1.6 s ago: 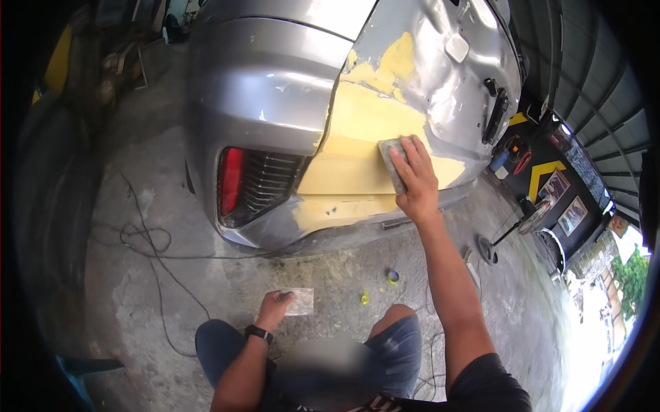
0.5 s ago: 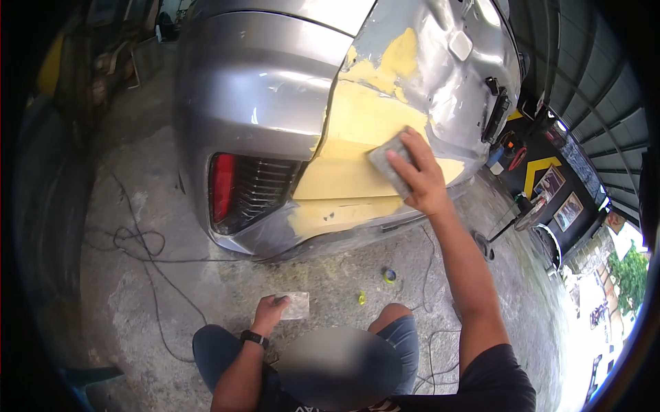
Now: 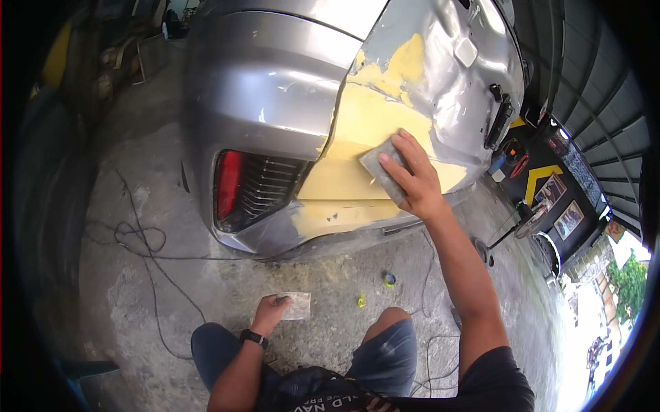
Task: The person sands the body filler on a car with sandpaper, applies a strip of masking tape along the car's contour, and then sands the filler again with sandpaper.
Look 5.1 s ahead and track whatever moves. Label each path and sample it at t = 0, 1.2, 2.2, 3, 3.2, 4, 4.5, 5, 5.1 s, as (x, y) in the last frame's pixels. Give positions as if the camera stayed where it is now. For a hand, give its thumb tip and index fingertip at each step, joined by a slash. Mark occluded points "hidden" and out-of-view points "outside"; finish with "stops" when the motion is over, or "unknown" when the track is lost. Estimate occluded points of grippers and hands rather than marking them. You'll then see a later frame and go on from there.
grey sandpaper sheet: (383, 168) (361, 167) (337, 293) (320, 310) (307, 311) (293, 311) (311, 301) (305, 314) (305, 306)
left hand: (289, 298)/(289, 303) (295, 300)/(296, 302) (291, 297)/(290, 295) (317, 264)/(310, 261) (373, 166)/(382, 120) (424, 201)/(430, 182) (286, 293)/(282, 292) (293, 309)/(293, 312) (300, 316)/(300, 321)
right hand: (387, 181)/(379, 156) (365, 182)/(357, 155) (343, 308)/(338, 290) (325, 310)/(327, 319) (312, 317)/(312, 316) (301, 317)/(298, 316) (314, 298)/(316, 301) (307, 308)/(304, 307) (311, 298)/(307, 301)

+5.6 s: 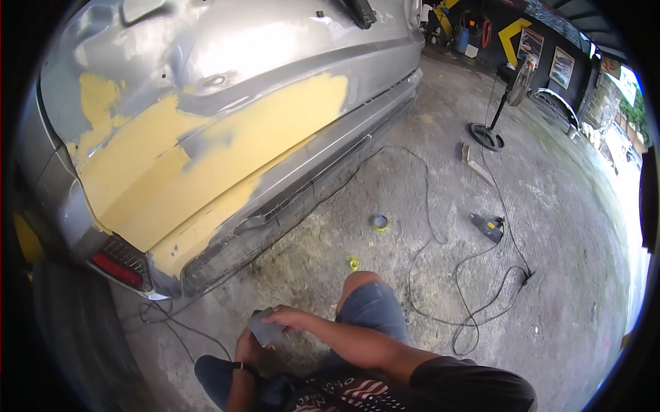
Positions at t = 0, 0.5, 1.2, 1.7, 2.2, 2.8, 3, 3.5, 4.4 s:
grey sandpaper sheet: (265, 327) (275, 310) (271, 319) (265, 314) (237, 141) (227, 135) (221, 140) (218, 174) (189, 178)
sandpaper sheet with pale back: hidden (248, 324) (253, 330) (253, 337) stops
left hand: (261, 332)/(259, 327) (245, 324)/(247, 324) (247, 325)/(243, 323) (233, 322)/(244, 333) (241, 318)/(253, 332) stops
right hand: (261, 318)/(266, 318) (272, 306)/(276, 304) (272, 321)/(268, 315) (264, 311)/(261, 303) (239, 141)/(239, 122) (223, 133)/(230, 116) (224, 134)/(229, 120) (228, 190)/(201, 173) (205, 194)/(175, 172)

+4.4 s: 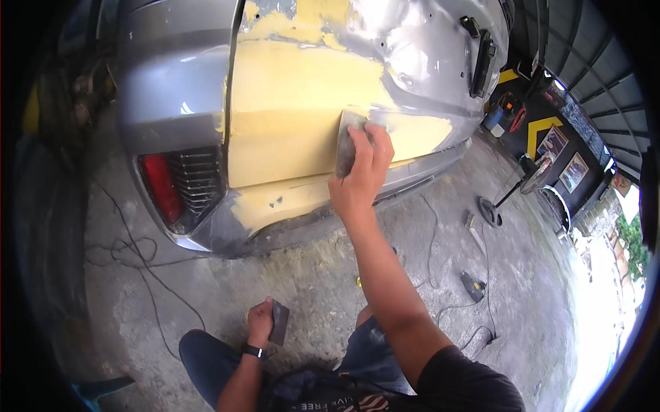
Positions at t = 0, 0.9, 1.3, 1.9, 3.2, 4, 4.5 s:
grey sandpaper sheet: (350, 142) (465, 193) (425, 162) (344, 127) (407, 132) (388, 117) (383, 107)
right hand: (344, 164)/(351, 129) (450, 196)/(466, 183) (423, 179)/(429, 162) (351, 154)/(345, 113) (421, 140)/(413, 116) (403, 131)/(394, 103) (402, 122)/(393, 96)

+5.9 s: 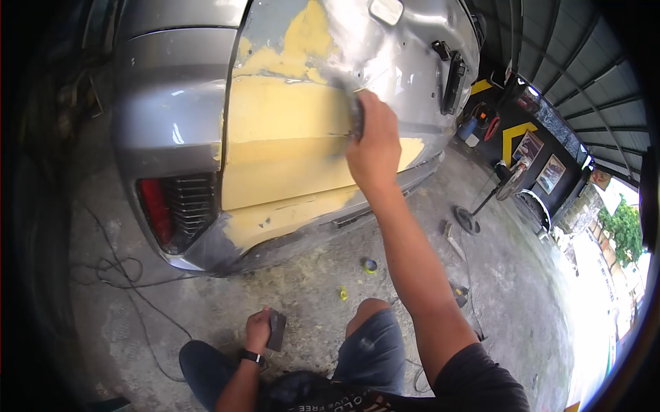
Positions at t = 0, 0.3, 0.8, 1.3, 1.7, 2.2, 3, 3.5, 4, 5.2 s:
grey sandpaper sheet: (356, 115) (420, 225) (354, 283) (290, 330) (312, 299) (306, 304) (281, 329) (353, 291) (373, 304) hidden
sandpaper sheet with pale back: (275, 330) (280, 327) (284, 326) (278, 342) (280, 345) (286, 344) hidden hidden hidden hidden
roll of neon green masking tape: (369, 266) (369, 266) (369, 266) (369, 266) (369, 266) (369, 266) (369, 266) (369, 266) (369, 266) (351, 271)
left hand: (268, 307)/(271, 323) (267, 307)/(270, 320) (268, 309)/(271, 312) (275, 316)/(277, 326) (269, 323)/(265, 331) (278, 326)/(274, 333) (261, 318)/(259, 315) (203, 353)/(213, 351) (135, 348)/(151, 328) (414, 326)/(399, 315)
right hand: (364, 134)/(364, 99) (412, 230)/(424, 215) (358, 284)/(362, 280) (291, 324)/(288, 323) (319, 294)/(316, 295) (315, 299)/(312, 298) (285, 323)/(284, 319) (359, 287)/(360, 282) (377, 300)/(375, 297) (365, 271)/(364, 274)

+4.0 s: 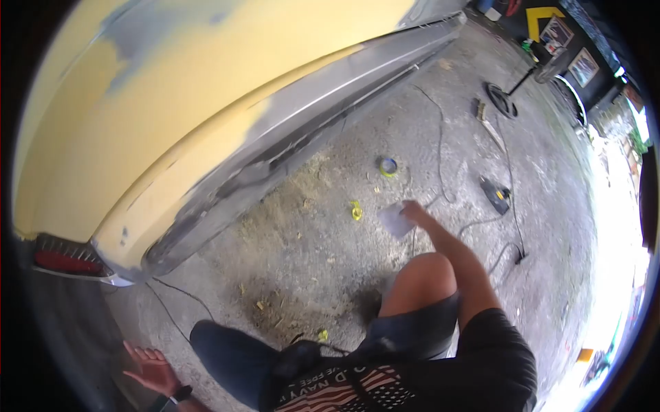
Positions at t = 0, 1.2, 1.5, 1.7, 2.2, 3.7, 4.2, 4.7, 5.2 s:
roll of neon green masking tape: (388, 166) (338, 209) (313, 223) (320, 221) (365, 209) (347, 234) (371, 84) (296, 15) (279, 17)
left hand: (134, 368)/(137, 345) (428, 317)/(404, 298) (415, 285)/(410, 283) (440, 258)/(435, 247) (363, 227)/(371, 166) (302, 258)/(293, 259) unknown
right hand: (401, 213)/(398, 209) (359, 207)/(360, 209) (340, 223)/(330, 225) (355, 220)/(343, 222) (380, 187)/(363, 209) (370, 248)/(355, 231) (376, 68)/(309, 10) outside outside/(248, 3)

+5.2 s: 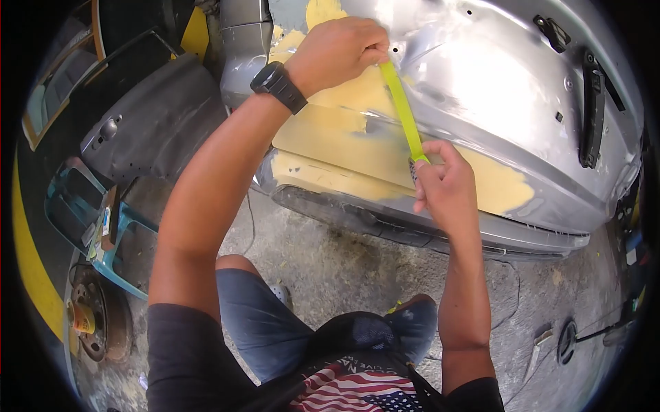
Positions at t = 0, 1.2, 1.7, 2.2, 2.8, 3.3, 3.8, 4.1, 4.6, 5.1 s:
roll of neon green masking tape: (420, 173) (397, 191) (414, 193) (410, 186) (409, 185) (409, 185) (403, 188) (405, 187) (398, 192) (398, 192)
left hand: (386, 55)/(375, 49) (365, 46)/(355, 43) (379, 52)/(368, 49) (385, 51)/(377, 46) (382, 54)/(376, 50) (380, 63)/(378, 47) (380, 62)/(376, 45) (380, 67)/(375, 45) (383, 67)/(376, 44) (385, 65)/(379, 38)
right hand: (418, 164)/(417, 157) (419, 147)/(413, 152) (413, 144)/(414, 156) (412, 141)/(418, 161) (413, 142)/(418, 161) (414, 141)/(419, 161) (408, 145)/(414, 162) (410, 146)/(415, 161) (406, 150)/(412, 165) (406, 151)/(410, 166)

